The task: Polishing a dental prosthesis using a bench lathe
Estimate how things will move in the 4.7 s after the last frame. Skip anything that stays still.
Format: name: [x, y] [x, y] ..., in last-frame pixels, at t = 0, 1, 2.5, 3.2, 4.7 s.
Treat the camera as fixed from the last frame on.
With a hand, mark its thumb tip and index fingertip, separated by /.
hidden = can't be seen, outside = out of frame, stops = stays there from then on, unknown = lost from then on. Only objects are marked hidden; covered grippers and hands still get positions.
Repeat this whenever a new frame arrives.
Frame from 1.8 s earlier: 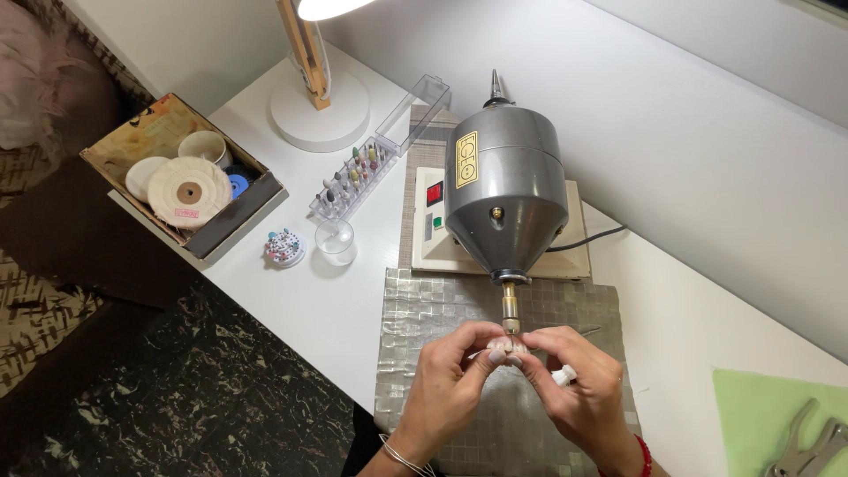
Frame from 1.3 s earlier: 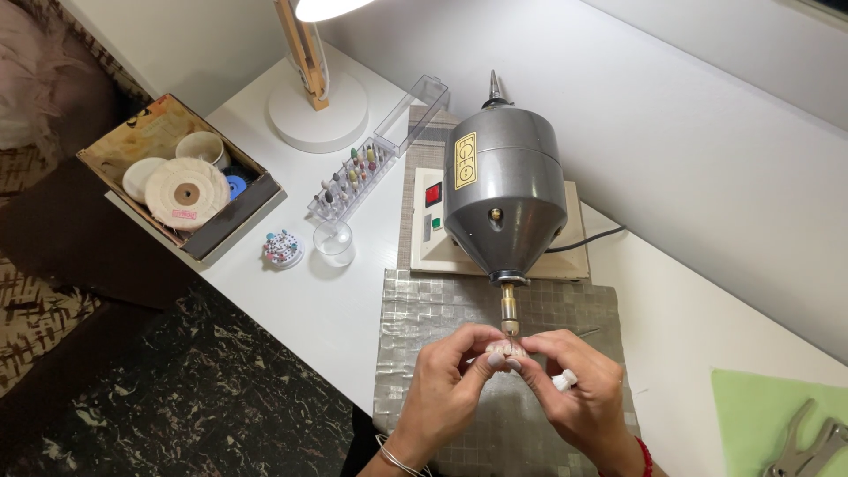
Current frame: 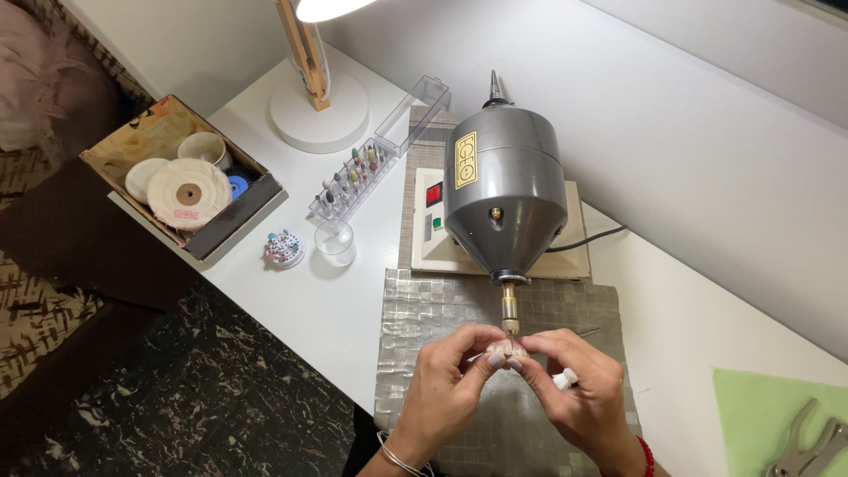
thin metal rod: [590, 331] [590, 331] [590, 331] [590, 331] [530, 327]
left hand: [507, 352]/[509, 343] [506, 352]/[510, 348] [506, 352]/[510, 348] [507, 352]/[513, 351] [492, 364]/[498, 347]
right hand: [514, 357]/[519, 348] [514, 358]/[520, 349] [513, 358]/[518, 351] [516, 359]/[518, 355] [546, 329]/[560, 343]

